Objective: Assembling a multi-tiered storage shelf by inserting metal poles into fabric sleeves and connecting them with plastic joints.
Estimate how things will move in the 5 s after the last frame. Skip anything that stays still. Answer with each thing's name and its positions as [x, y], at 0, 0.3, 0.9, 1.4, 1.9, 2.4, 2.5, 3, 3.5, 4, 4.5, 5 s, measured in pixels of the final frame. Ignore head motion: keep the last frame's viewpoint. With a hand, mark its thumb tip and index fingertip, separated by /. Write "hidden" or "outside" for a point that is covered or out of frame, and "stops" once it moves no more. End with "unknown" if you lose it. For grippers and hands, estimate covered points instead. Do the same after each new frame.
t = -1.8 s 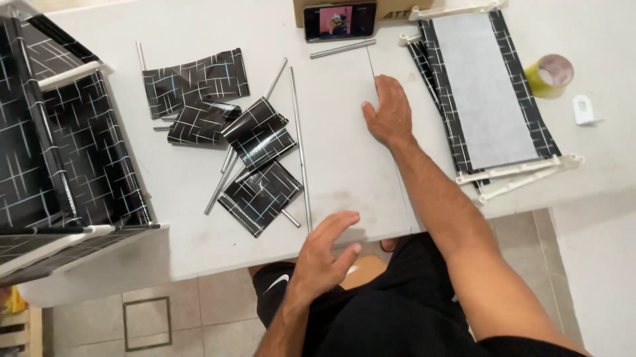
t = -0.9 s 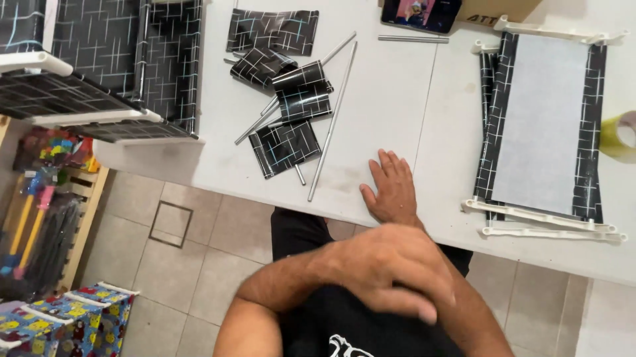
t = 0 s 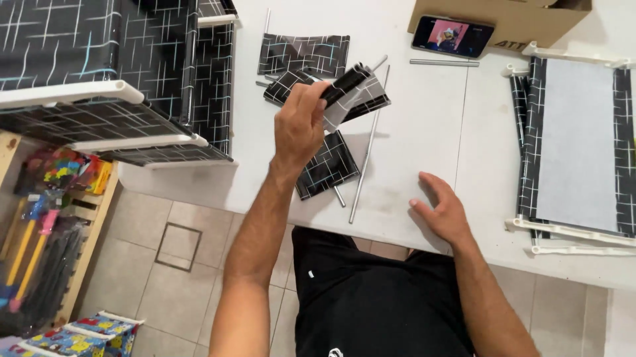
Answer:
small black patterned fabric sleeve: [355, 96] [409, 164] [495, 185] [456, 196] [443, 186] [512, 199] [482, 191] [452, 197] [445, 191] [451, 180] [455, 182] [456, 180]
fabric shelf panels with white plastic ends: [576, 147] [576, 147] [576, 147] [576, 147] [576, 147] [576, 147] [576, 147] [576, 147] [576, 147] [576, 147] [576, 147] [562, 140]
short metal rod: [376, 65] [376, 145] [397, 156] [400, 174] [397, 180] [397, 165] [396, 161] [394, 162] [394, 162] [396, 153] [384, 144] [384, 144]
short metal rod: hidden hidden [414, 199] [429, 213] [410, 195] [385, 178] [386, 177] [371, 179] [371, 179] [373, 165] [367, 153] [367, 153]
left hand: [323, 100]/[329, 85] [378, 160]/[393, 152] [377, 170]/[394, 155] [412, 200]/[412, 201] [407, 196]/[402, 191] [362, 182]/[371, 180] [384, 183]/[384, 174] [421, 199]/[424, 186] [419, 220]/[421, 179] [407, 195]/[408, 173] [440, 216]/[437, 184] [448, 220]/[452, 183]
right hand: [412, 203]/[422, 176] [411, 177]/[433, 147] [534, 186]/[529, 191] [486, 182]/[505, 166] [458, 212]/[463, 204] [550, 204]/[557, 187] [521, 186]/[533, 172] [480, 200]/[496, 177] [477, 170]/[525, 142] [420, 192]/[440, 164] [582, 164]/outside [589, 179]/[611, 195]

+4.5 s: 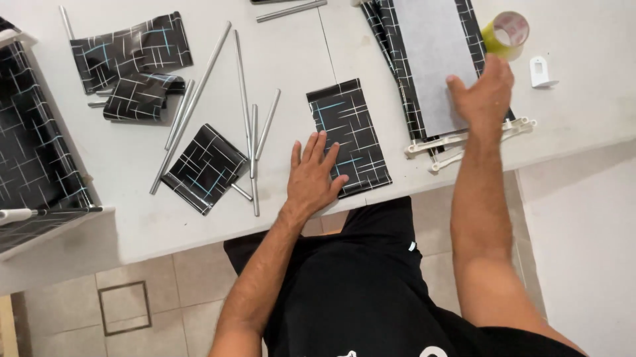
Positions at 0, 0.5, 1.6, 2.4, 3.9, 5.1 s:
small black patterned fabric sleeve: [349, 137] [349, 135] [367, 102] [386, 93] [394, 101] [394, 101]
fabric shelf panels with white plastic ends: [437, 64] [432, 57] [456, 62] [474, 43] [435, 57] [334, 104]
left hand: [349, 175]/[336, 145] [359, 175]/[349, 138] [369, 144]/[376, 130] [384, 154]/[383, 117] [309, 147]/[335, 138] [305, 194]/[296, 161]
right hand: [449, 76]/[490, 56] [461, 87]/[483, 93] [489, 90]/[493, 95] [501, 81]/[499, 83] [468, 81]/[464, 59] [384, 146]/[381, 135]

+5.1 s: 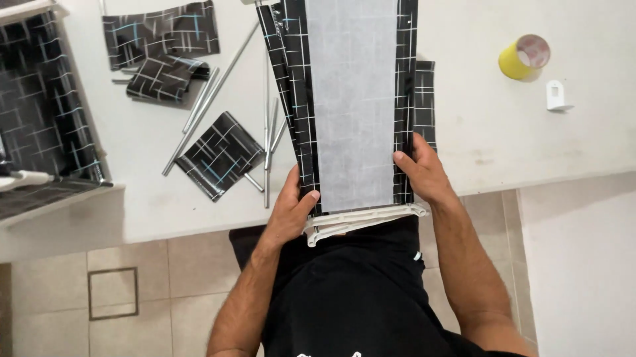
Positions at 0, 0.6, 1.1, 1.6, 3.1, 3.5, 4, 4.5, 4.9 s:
small black patterned fabric sleeve: [220, 156] [220, 156] [220, 156] [220, 156] [300, 139] [324, 139] [324, 131] [328, 129] [328, 129]
fabric shelf panels with white plastic ends: [353, 104] [439, 110] [498, 108] [495, 96] stops
short metal rod: [253, 182] [253, 182] [253, 182] [253, 182] [290, 185] [305, 173] [314, 161] [320, 159] [322, 160]
yellow tape roll: [524, 57] [533, 55] [585, 64] [585, 64] hidden hidden hidden hidden hidden
white plastic bracket: [558, 96] [567, 95] [574, 114] [574, 114] hidden hidden hidden hidden hidden
left hand: [315, 189]/[309, 156] [389, 184]/[391, 150] [459, 160]/[454, 138] [435, 180]/[439, 153] [258, 149]/[262, 147] [313, 177]/[294, 149] [307, 165]/[309, 146] [315, 161]/[313, 157] [313, 162]/[312, 161]
right hand: [397, 150]/[394, 140] [507, 83]/[514, 76] [525, 153]/[531, 156] [514, 135]/[534, 115] [334, 138]/[335, 142] [343, 138]/[346, 131] [340, 127]/[354, 107] [322, 38]/[334, 3] [307, 32]/outside

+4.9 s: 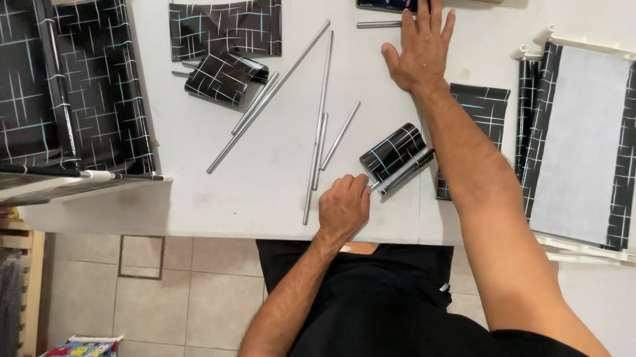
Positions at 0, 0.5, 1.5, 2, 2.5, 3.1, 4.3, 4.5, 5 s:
small black patterned fabric sleeve: [396, 159] [396, 159] [396, 159] [396, 159] [396, 159] [396, 159] [503, 101] [476, 132] [479, 146]
short metal rod: [375, 184] [374, 185] [375, 186] [375, 186] [376, 186] [373, 183] [386, 173] [389, 176] [384, 170]
right hand: [383, 45]/[404, 10] [382, 46]/[403, 11] [382, 47]/[400, 12] [384, 47]/[402, 13] [384, 48]/[402, 14] [411, 72]/[435, 37] [530, 127]/[542, 121] [496, 169]/[515, 160] [469, 193]/[492, 178]

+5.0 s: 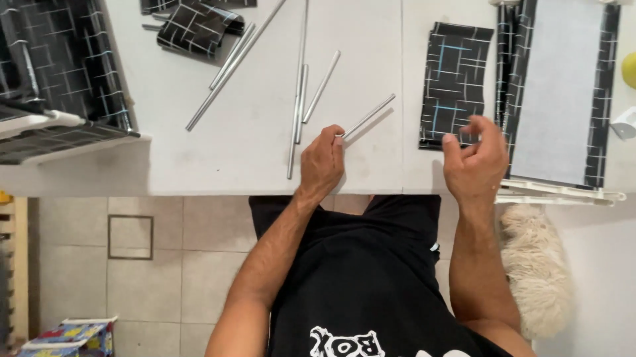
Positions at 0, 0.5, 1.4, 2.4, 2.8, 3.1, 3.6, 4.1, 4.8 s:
small black patterned fabric sleeve: [197, 29] [197, 29] [216, 22] [275, 104] [265, 106] [266, 116] [217, 118] [327, 144] [405, 137]
short metal rod: [367, 117] [353, 112] [328, 85] stops
short metal rod: hidden hidden hidden [395, 113] [390, 90] [347, 88] [338, 83] stops
short metal rod: hidden hidden hidden [329, 116] [320, 109] [322, 121] [389, 83] [344, 87] [344, 87]
left hand: [337, 138]/[342, 133] [320, 150]/[315, 138] [212, 49]/[171, 21] [261, 111]/[239, 85] [253, 118]/[227, 97] [253, 127]/[226, 104] [206, 131]/[173, 116] [297, 130]/[302, 117] [380, 154]/[377, 132]
right hand: [450, 135]/[472, 118] [342, 115]/[361, 89] [335, 121]/[341, 102] [434, 108]/[430, 106] [391, 127]/[390, 123] [350, 123]/[361, 109] [390, 119]/[395, 123] [363, 135]/[363, 107] [437, 115]/[441, 106]

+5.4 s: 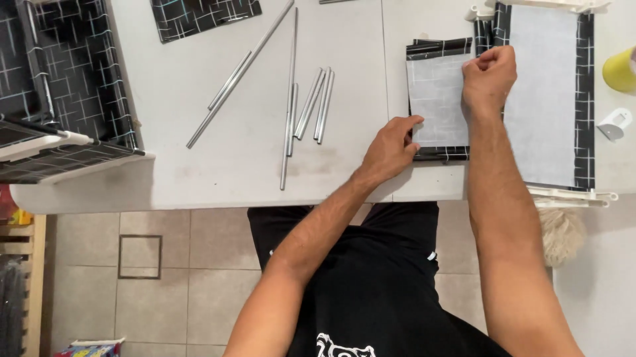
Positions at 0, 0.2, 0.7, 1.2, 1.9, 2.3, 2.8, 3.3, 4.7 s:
small black patterned fabric sleeve: [206, 16] [206, 16] outside [212, 13] [299, 125] [254, 111] [299, 140] [441, 101] [430, 111]
short metal rod: hidden hidden hidden outside [345, 144] [379, 104] [336, 101] [336, 101] hidden
long metal rod: [240, 74] [240, 74] [240, 74] [240, 74] [240, 74] [240, 74] [240, 74] [240, 74] [234, 49]
long metal rod: [289, 98] [289, 98] [289, 98] [289, 98] [289, 98] [289, 98] [289, 98] [289, 98] [242, 49]
left hand: [416, 146]/[422, 120] [386, 149]/[388, 121] [185, 20]/[159, 8] [169, 40]/[176, 40] [296, 148]/[300, 141] [230, 136]/[223, 131] [297, 160]/[294, 157] [339, 161]/[343, 148] [274, 94]/[246, 63]
right hand: [473, 68]/[482, 60] [460, 66]/[476, 51] [348, 140]/[351, 129] [349, 143]/[352, 134] [359, 134]/[365, 112] [388, 116]/[399, 121] [325, 158]/[352, 112] [461, 68]/[491, 43] [283, 91]/[276, 51]

